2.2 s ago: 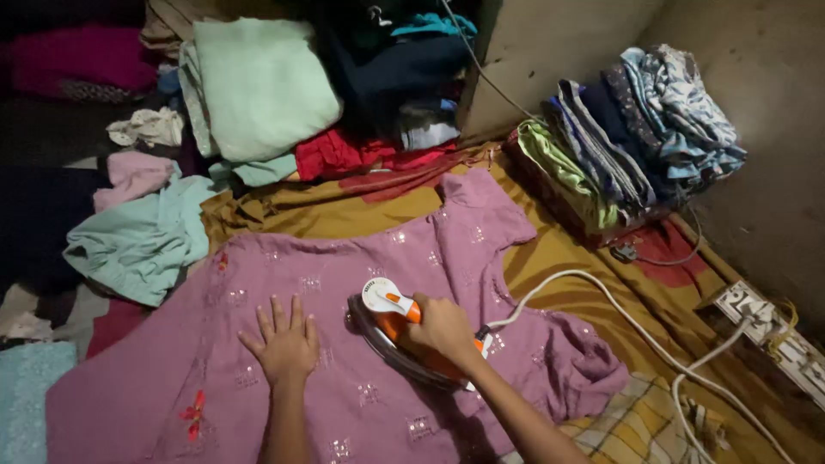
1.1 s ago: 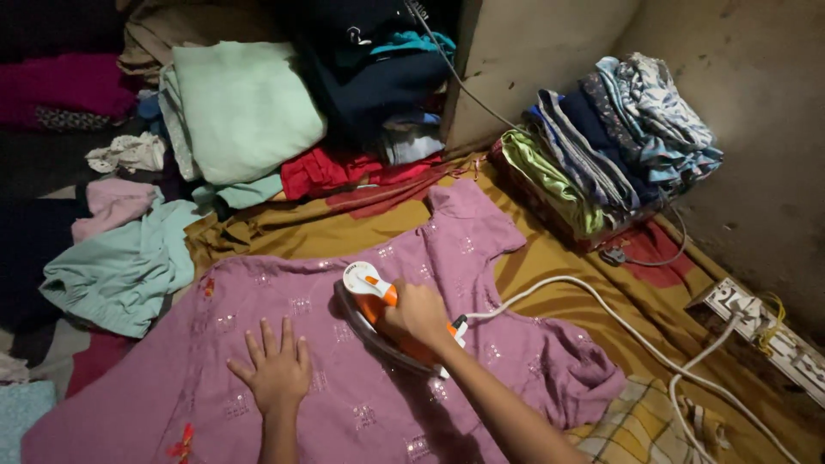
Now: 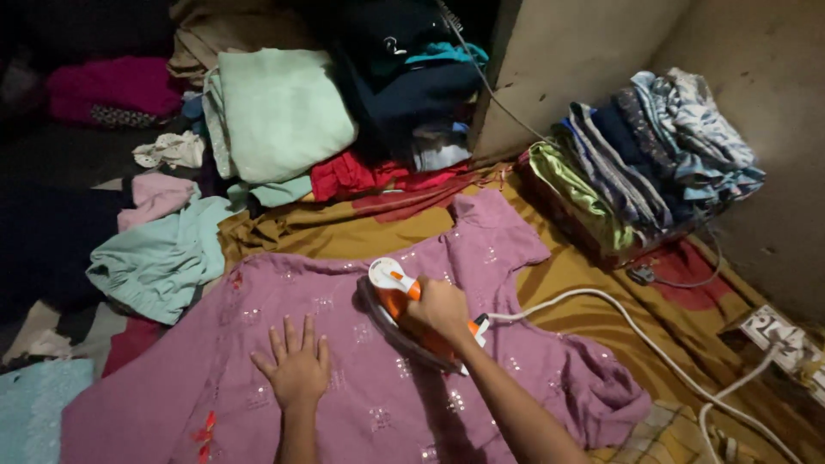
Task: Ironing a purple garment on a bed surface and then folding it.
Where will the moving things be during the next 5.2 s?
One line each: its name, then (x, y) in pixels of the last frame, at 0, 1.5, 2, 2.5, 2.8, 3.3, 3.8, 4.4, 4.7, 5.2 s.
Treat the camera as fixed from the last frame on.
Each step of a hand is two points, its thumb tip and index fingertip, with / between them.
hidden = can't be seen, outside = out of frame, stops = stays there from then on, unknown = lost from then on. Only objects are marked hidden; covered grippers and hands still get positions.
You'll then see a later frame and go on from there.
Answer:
orange and white electric iron: (418, 317) (436, 355) (429, 338) (424, 317) (423, 320) (437, 355) (435, 370) (422, 330) (414, 307) (417, 307)
right hand: (417, 301)/(421, 287) (431, 348)/(443, 333) (428, 328)/(437, 313) (419, 303)/(428, 290) (421, 304)/(427, 293) (435, 348)/(438, 331) (434, 362)/(439, 346) (418, 319)/(422, 306) (412, 297)/(417, 284) (412, 296)/(423, 283)

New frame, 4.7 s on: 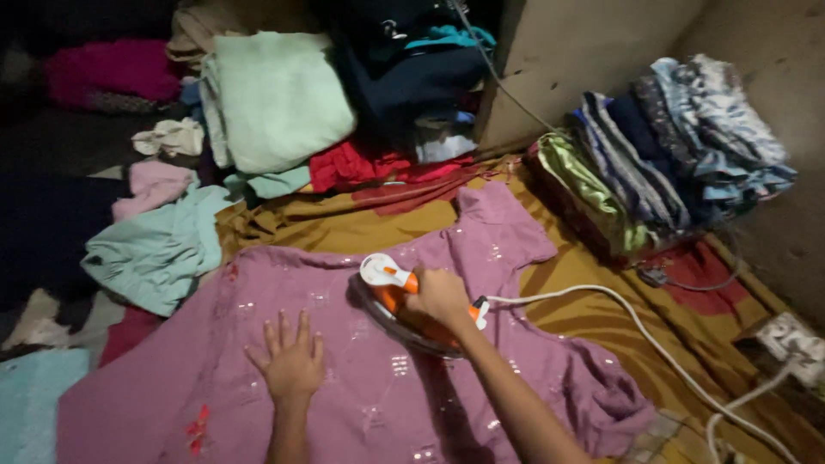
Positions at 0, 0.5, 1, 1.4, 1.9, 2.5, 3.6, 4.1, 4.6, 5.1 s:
orange and white electric iron: (415, 305) (418, 305) (434, 341) (439, 375) (432, 359) (425, 344) (416, 327) (426, 355) (407, 310) (405, 306)
left hand: (317, 338)/(301, 312) (321, 337)/(305, 310) (322, 338)/(305, 310) (322, 338)/(304, 311) (323, 323)/(305, 306) (331, 318)/(316, 293) stops
right hand: (413, 295)/(419, 282) (413, 294)/(425, 280) (426, 333)/(437, 316) (434, 377)/(436, 353) (434, 353)/(441, 336) (423, 334)/(430, 318) (404, 312)/(417, 273) (417, 348)/(418, 300) (405, 296)/(402, 257) (403, 291)/(414, 276)

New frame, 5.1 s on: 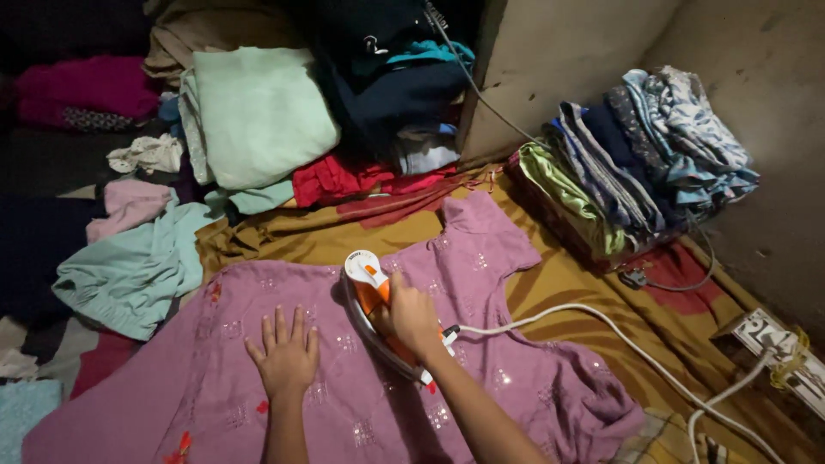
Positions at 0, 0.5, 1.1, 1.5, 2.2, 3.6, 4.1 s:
orange and white electric iron: (389, 318) (403, 357) (392, 320) (390, 317) (401, 393) (379, 306) (378, 301)
left hand: (314, 332)/(297, 307) (317, 332)/(299, 307) (316, 332)/(297, 308) (316, 333)/(298, 309) (307, 329)/(294, 305) (307, 319)/(295, 303) (308, 316)/(293, 300)
right hand: (388, 303)/(398, 288) (391, 346)/(403, 320) (382, 305)/(396, 285) (367, 292)/(395, 293) (387, 396)/(395, 371) (357, 291)/(376, 284) (359, 287)/(376, 281)

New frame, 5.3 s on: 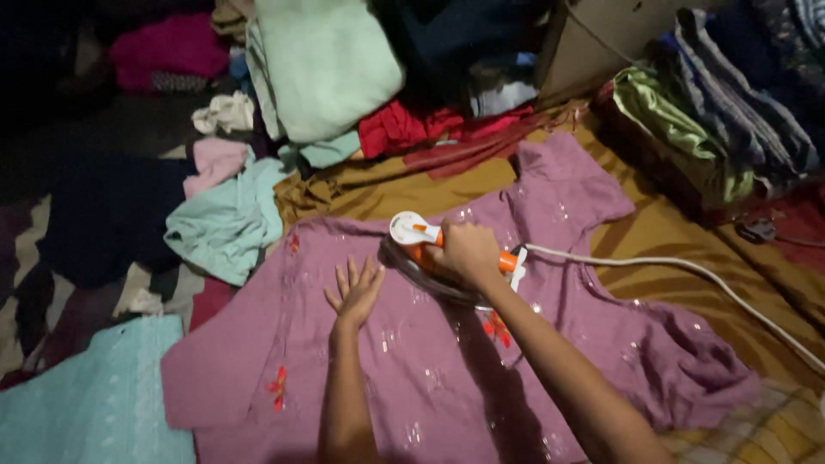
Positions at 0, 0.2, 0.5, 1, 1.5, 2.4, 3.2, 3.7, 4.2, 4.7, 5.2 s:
orange and white electric iron: (450, 259) (449, 260) (448, 256) (446, 257) (447, 255) (444, 250) (445, 250) (474, 273) (441, 201) (441, 240) (437, 231)
left hand: (384, 272)/(368, 256) (383, 274)/(366, 258) (384, 271)/(367, 255) (385, 270)/(367, 254) (384, 272)/(366, 256) (383, 274)/(364, 257) (387, 276)/(368, 258) (411, 298)/(391, 279) (383, 230)/(363, 215) (381, 269)/(362, 252) (379, 259)/(359, 242)
right hand: (430, 247)/(449, 238) (426, 246)/(447, 237) (428, 244)/(449, 236) (425, 246)/(445, 235) (425, 247)/(447, 235) (422, 242)/(444, 230) (425, 244)/(445, 231) (454, 267)/(470, 254) (421, 197)/(439, 183) (420, 235)/(439, 221) (417, 225)/(435, 210)

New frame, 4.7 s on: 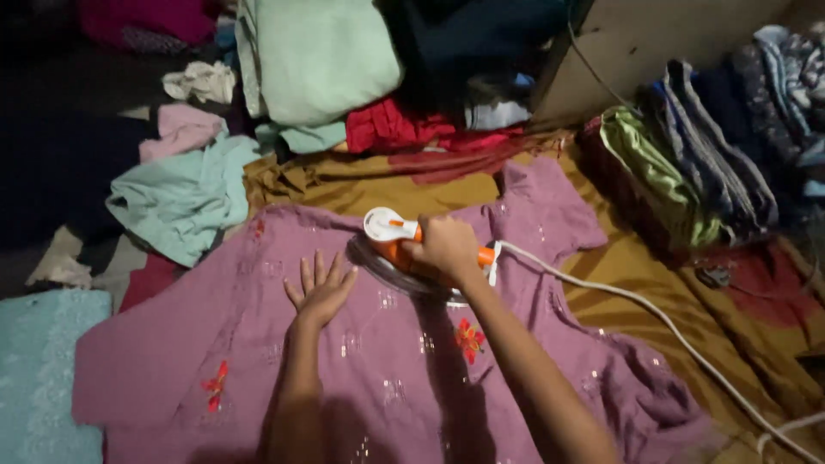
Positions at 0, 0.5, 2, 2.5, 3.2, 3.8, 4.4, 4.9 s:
orange and white electric iron: (423, 255) (420, 245) (434, 295) (431, 278) (422, 243) (420, 245) (456, 333) (443, 312)
right hand: (403, 247)/(423, 235) (401, 236)/(421, 223) (424, 292)/(434, 273) (423, 271)/(435, 254) (409, 233)/(424, 219) (406, 231)/(419, 214) (453, 322)/(461, 311) (439, 297)/(446, 288)

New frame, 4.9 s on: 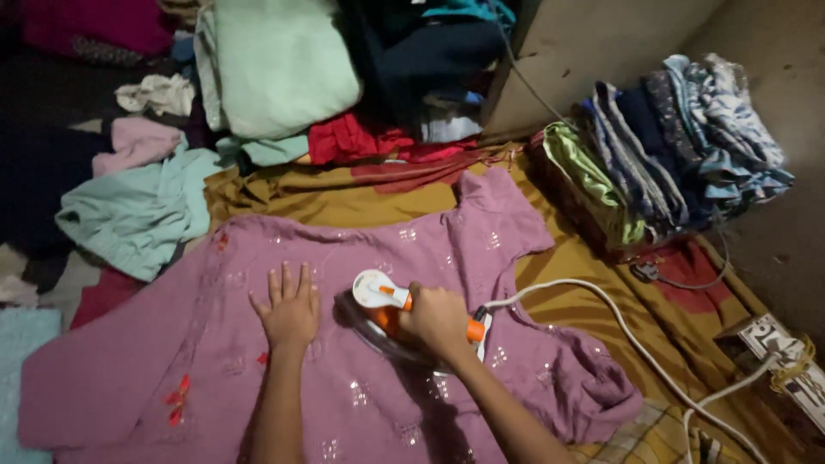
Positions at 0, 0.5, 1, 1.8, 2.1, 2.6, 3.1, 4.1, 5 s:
orange and white electric iron: (411, 322) (392, 263) (396, 279) (415, 341) (400, 309) (386, 262) (418, 350) (403, 274) (418, 361)
right hand: (407, 308)/(413, 299) (386, 252)/(393, 244) (390, 270)/(397, 259) (407, 339)/(412, 323) (393, 298)/(400, 287) (383, 251)/(390, 242) (408, 339)/(416, 327) (396, 260)/(403, 250) (413, 347)/(422, 334)

